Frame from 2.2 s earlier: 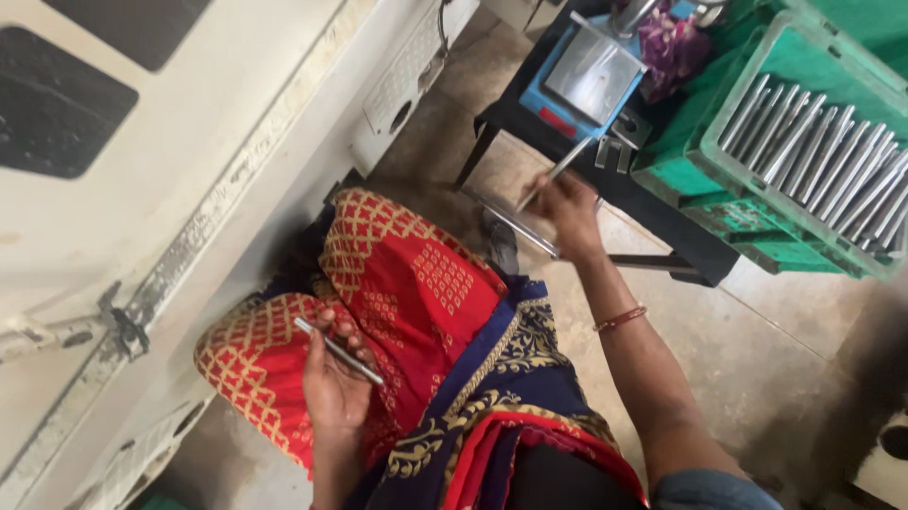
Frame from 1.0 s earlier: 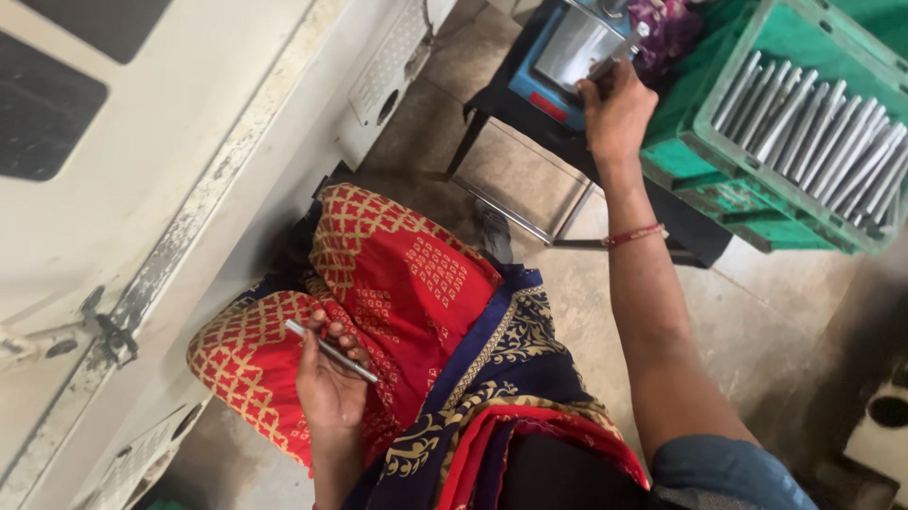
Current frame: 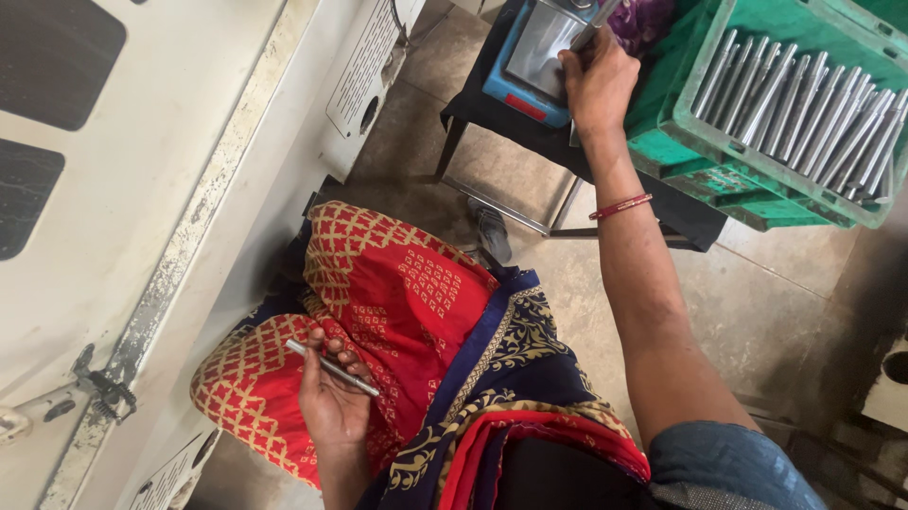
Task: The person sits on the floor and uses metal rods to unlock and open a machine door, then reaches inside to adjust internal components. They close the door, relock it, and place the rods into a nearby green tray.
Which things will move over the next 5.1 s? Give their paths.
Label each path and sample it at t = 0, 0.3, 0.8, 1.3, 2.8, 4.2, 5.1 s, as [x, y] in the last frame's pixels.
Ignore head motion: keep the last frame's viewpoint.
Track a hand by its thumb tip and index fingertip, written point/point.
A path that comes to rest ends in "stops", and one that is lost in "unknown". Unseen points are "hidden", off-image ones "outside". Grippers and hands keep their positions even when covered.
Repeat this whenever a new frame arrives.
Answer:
steel rod: [590, 28] [592, 28] [602, 18] [598, 17] [590, 41] [603, 8] [554, 81]
steel rod: [333, 368] [333, 367] [334, 365] [337, 356] [461, 248] stops
right hand: [563, 53]/[583, 42] [564, 53]/[585, 43] [572, 50]/[601, 24] [572, 43]/[602, 13] [570, 60]/[580, 47] [574, 36]/[603, 9] [538, 106]/[540, 108]

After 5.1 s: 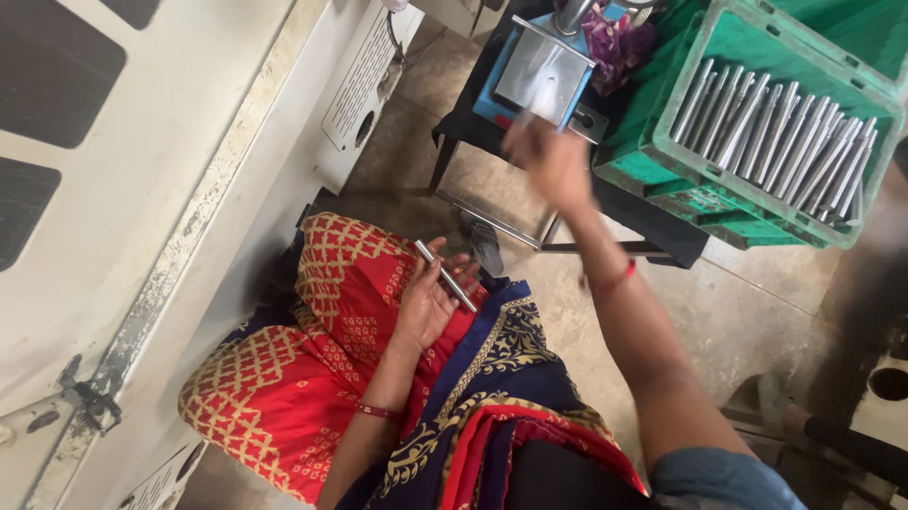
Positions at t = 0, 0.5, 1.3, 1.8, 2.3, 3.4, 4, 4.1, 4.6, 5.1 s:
steel rod: [532, 116] [455, 253] [589, 111] [619, 109] [540, 180] [420, 298] [338, 406] [308, 393] [301, 402] [314, 414]
steel rod: [445, 276] [445, 255] [583, 111] [613, 108] [529, 181] [391, 318] [309, 450] [285, 431] [287, 444] [300, 434]
slotted metal snap gauge: [587, 123] [587, 123] [592, 111] [595, 104] [528, 165] [385, 333] [263, 437] [269, 442] [261, 467] [262, 456]
left hand: [432, 259]/[441, 241] [442, 259]/[445, 234] [440, 266]/[459, 251] [441, 266]/[461, 252] [429, 263]/[459, 256] [370, 301]/[387, 291] [270, 396]/[290, 383] [269, 401]/[289, 388] [267, 412]/[296, 399] [263, 410]/[283, 396]
right hand: [516, 139]/[519, 140] [461, 277]/[467, 256] [574, 136]/[589, 126] [596, 116]/[599, 122] [519, 199]/[517, 201] [415, 324]/[410, 305] [321, 440]/[313, 424] [312, 434]/[305, 418] [304, 438]/[301, 423] [307, 450]/[312, 425]

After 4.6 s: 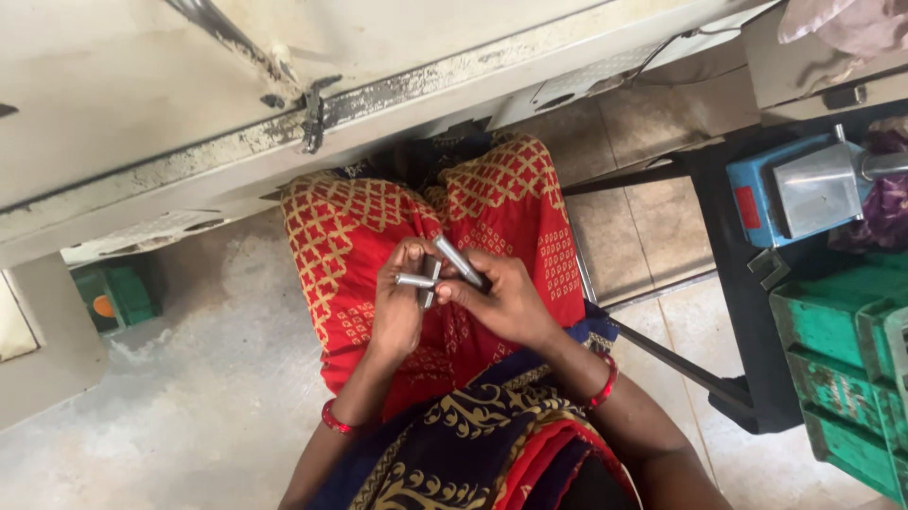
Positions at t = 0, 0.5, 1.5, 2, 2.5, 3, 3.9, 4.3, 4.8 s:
steel rod: [460, 262] [457, 280] [451, 252] [438, 260] [445, 271] [442, 262] [448, 270] [454, 275] [466, 267]
steel rod: [420, 282] [433, 284] [440, 248] [416, 278] [424, 291] [427, 262] [427, 273] [427, 286] [431, 284]
slotted metal snap gauge: [428, 282] [413, 273] [408, 270] [421, 282] [426, 278] [413, 280] [417, 288] [432, 292] [435, 290]
left hand: [412, 245]/[437, 255] [395, 240]/[417, 245] [394, 246]/[416, 248] [406, 250]/[426, 257] [416, 249]/[435, 260] [400, 243]/[420, 249] [403, 247]/[423, 253] [418, 251]/[438, 266] [421, 246]/[443, 258]
right hand: [441, 290]/[441, 277] [431, 300]/[443, 286] [444, 277]/[440, 247] [436, 286]/[437, 268] [423, 316]/[433, 294] [443, 286]/[435, 248] [440, 296]/[448, 276] [444, 301]/[451, 293] [454, 294]/[448, 281]

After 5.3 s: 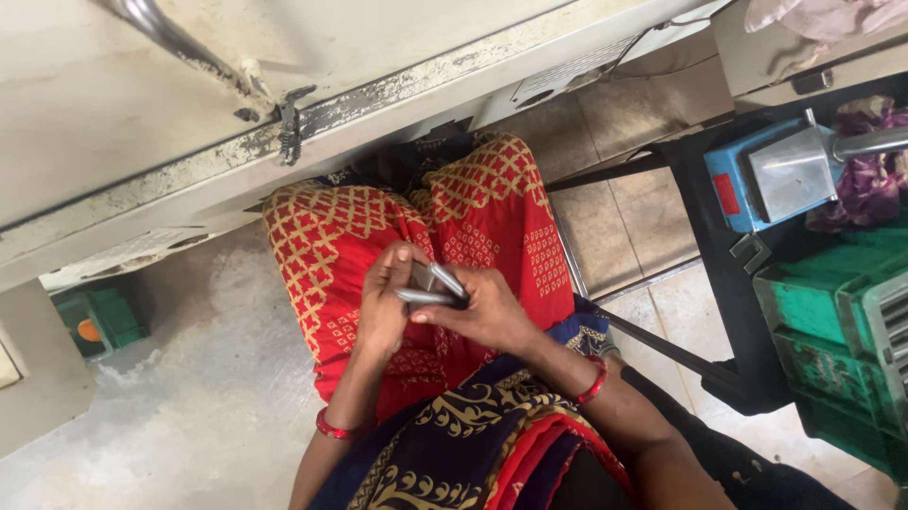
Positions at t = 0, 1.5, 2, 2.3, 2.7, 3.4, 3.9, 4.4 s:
steel rod: [448, 282] [427, 280] [429, 258] [433, 256] [433, 265] [701, 253] [819, 272] hidden
steel rod: [426, 297] [414, 273] [418, 293] [415, 295] [420, 300] [678, 265] [795, 264] hidden
slotted metal snap gauge: [418, 282] [412, 298] [418, 291] [419, 296] [422, 293] [394, 274] [425, 254] [456, 228]
left hand: [400, 249]/[422, 261] [398, 261]/[416, 263] [404, 262]/[425, 272] [407, 262]/[427, 273] [410, 264]/[431, 275] [388, 253]/[403, 259] [419, 228]/[430, 238] [454, 200]/[465, 209]
right hand: [420, 317]/[432, 298] [432, 302]/[416, 257] [433, 300]/[425, 248] [432, 300]/[428, 248] [425, 319]/[430, 266] [682, 243]/[668, 250] [786, 247]/[787, 251] outside

